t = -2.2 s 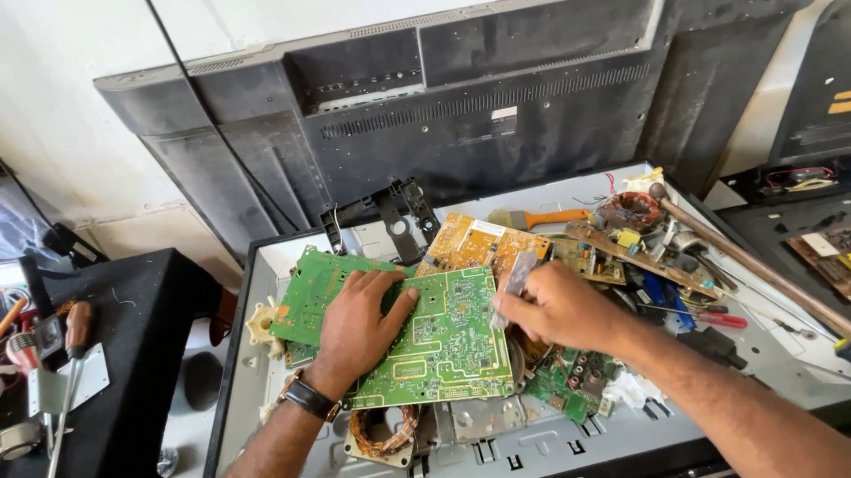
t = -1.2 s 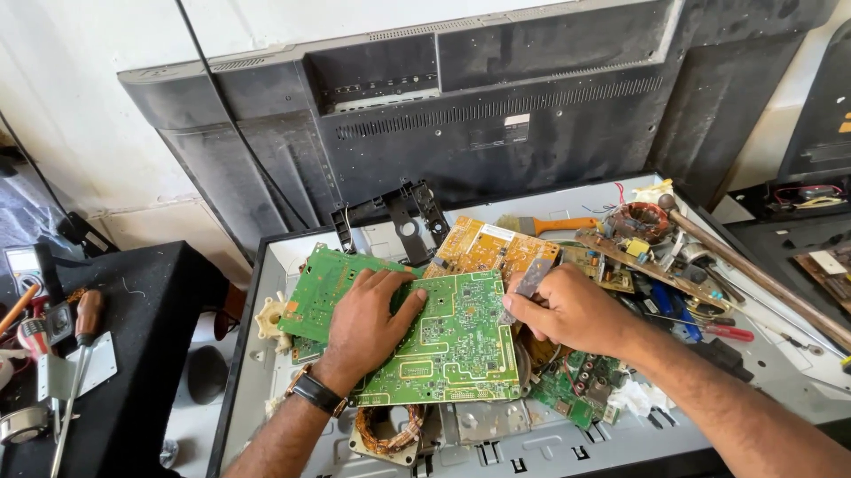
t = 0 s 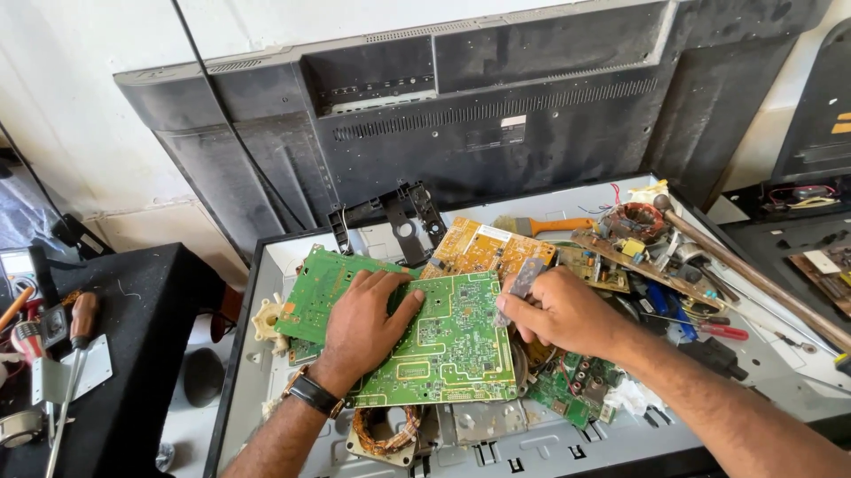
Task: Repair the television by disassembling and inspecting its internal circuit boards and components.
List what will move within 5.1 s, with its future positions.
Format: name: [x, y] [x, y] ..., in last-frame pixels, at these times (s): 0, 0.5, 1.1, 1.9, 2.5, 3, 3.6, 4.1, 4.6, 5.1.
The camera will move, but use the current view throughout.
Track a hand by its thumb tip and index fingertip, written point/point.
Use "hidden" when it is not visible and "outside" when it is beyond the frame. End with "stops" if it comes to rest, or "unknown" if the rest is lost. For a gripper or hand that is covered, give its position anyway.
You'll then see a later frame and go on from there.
flat metal scraper blade: [519, 292] [519, 292] [515, 306] [515, 304] [511, 309] [513, 304] [509, 311] [509, 314] [511, 305] [513, 299]
right hand: [508, 304]/[505, 321] [505, 307]/[513, 331] [503, 320]/[513, 343] [498, 323]/[519, 352] [493, 325]/[527, 349] [496, 324]/[528, 347] [497, 325]/[521, 346] [495, 328]/[529, 350] [497, 327]/[528, 349] [499, 323]/[526, 343]

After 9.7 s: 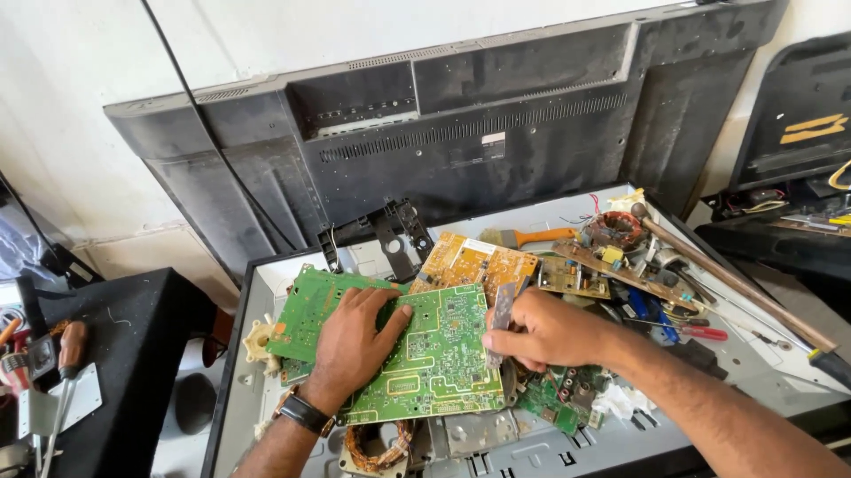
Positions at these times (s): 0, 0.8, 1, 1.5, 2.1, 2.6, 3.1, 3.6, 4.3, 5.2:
flat metal scraper blade: [500, 324] [503, 317] [507, 310] [503, 321] [501, 342] [512, 298] [505, 299] [498, 301] [496, 301] [497, 294]
right hand: [485, 339]/[519, 360] [491, 342]/[518, 360] [493, 333]/[517, 352] [490, 338]/[516, 360] [485, 357]/[516, 378] [502, 311]/[513, 334] [497, 314]/[505, 334] [488, 315]/[505, 342] [486, 316]/[499, 349] [486, 311]/[502, 340]

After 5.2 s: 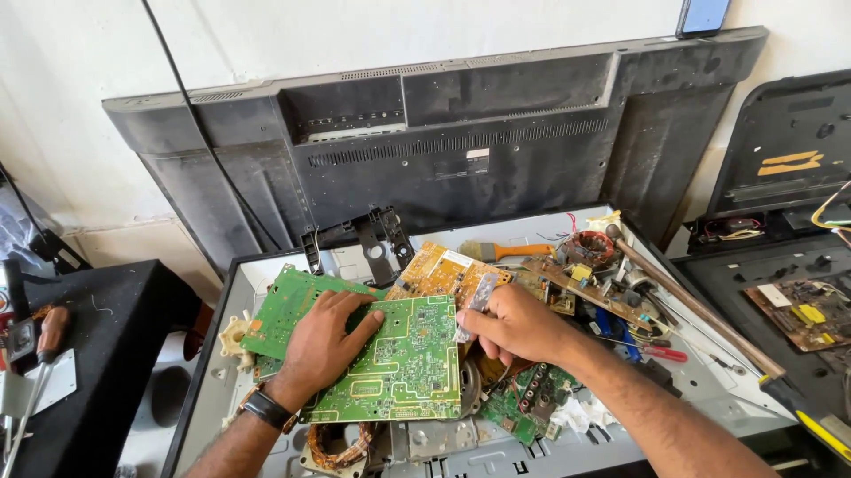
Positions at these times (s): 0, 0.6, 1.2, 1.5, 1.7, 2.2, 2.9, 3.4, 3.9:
large green circuit board with pale outlines: [388, 358] [388, 359] [388, 361] [389, 361] [388, 361] [392, 360] [391, 362] [391, 362] [366, 345]
flat metal scraper blade: [476, 305] [475, 313] [475, 309] [472, 318] [474, 316] [478, 315] [481, 318] [478, 315] [504, 280]
left hand: [379, 311]/[373, 306] [380, 313]/[372, 305] [377, 313]/[371, 306] [377, 312]/[371, 306] [376, 314]/[370, 305] [378, 313]/[372, 306] [376, 314]/[371, 306] [377, 315]/[371, 306] [352, 301]/[334, 285]
right hand: [464, 322]/[478, 352] [468, 326]/[478, 355] [468, 329]/[479, 358] [468, 330]/[478, 357] [464, 327]/[474, 355] [463, 331]/[477, 358] [469, 332]/[475, 359] [464, 329]/[480, 360] [482, 284]/[490, 317]

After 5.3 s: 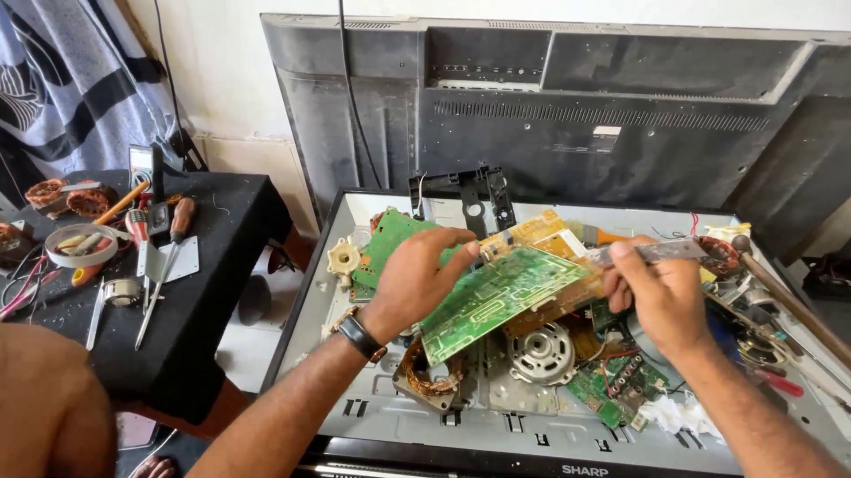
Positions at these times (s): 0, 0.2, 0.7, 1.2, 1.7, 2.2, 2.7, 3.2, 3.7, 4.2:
large green circuit board with pale outlines: [495, 300] [488, 319] [488, 326] [508, 289] [537, 334] [526, 334] stops
flat metal scraper blade: [646, 252] [628, 265] [622, 270] [711, 238] [654, 267] [590, 292] [576, 302] [569, 303] [555, 299] [562, 295]
left hand: [477, 248]/[473, 238] [502, 287]/[488, 252] [492, 278]/[468, 259] [474, 238]/[459, 251] [490, 265]/[466, 259] [497, 287]/[471, 275] [496, 290]/[474, 280] [485, 290]/[472, 285] [481, 291]/[467, 281] [471, 276]/[474, 268]
right hand: [616, 251]/[603, 273] [595, 266]/[588, 294] [596, 266]/[590, 301] [681, 231]/[665, 253] [616, 269]/[607, 296] [566, 291]/[558, 310] [554, 297]/[544, 311] [543, 313]/[538, 310] [535, 310]/[532, 307] [547, 303]/[535, 301]

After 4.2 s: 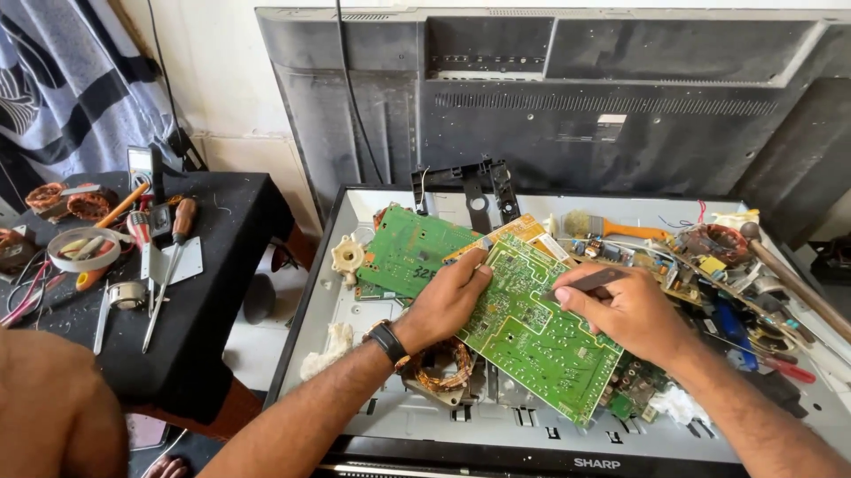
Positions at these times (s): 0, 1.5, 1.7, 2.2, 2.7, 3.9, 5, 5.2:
large green circuit board with pale outlines: [539, 328] [543, 323] [528, 316] [534, 321] [531, 320] [531, 322] [522, 324] [522, 324]
flat metal scraper blade: [581, 284] [608, 289] [597, 294] [596, 293] [592, 293] [590, 297] [564, 313] [565, 311]
left hand: [486, 267]/[487, 259] [516, 276]/[493, 254] [507, 270]/[488, 253] [502, 266]/[485, 251] stops
right hand: [566, 292]/[553, 291] [595, 304]/[573, 293] [584, 311]/[564, 302] [585, 307]/[571, 306] [585, 305]/[570, 300] [584, 311]/[565, 296] [560, 332]/[589, 352] [563, 328]/[578, 343]

